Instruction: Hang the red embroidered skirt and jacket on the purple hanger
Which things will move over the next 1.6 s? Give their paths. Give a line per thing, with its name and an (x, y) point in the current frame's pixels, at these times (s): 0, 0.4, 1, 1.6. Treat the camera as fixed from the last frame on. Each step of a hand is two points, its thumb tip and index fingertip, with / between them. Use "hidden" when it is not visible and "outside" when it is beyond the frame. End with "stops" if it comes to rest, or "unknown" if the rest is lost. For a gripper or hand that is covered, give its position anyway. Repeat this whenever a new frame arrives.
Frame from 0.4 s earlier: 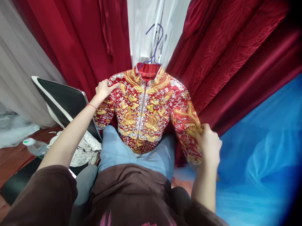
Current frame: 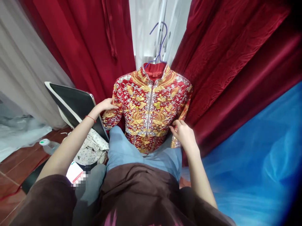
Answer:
left hand: (122, 108)/(119, 104) (117, 101)/(113, 101) (144, 80)/(136, 69) (136, 69)/(136, 79)
right hand: (172, 126)/(173, 126) (171, 131)/(173, 132) (168, 83)/(173, 75) (172, 74)/(170, 79)

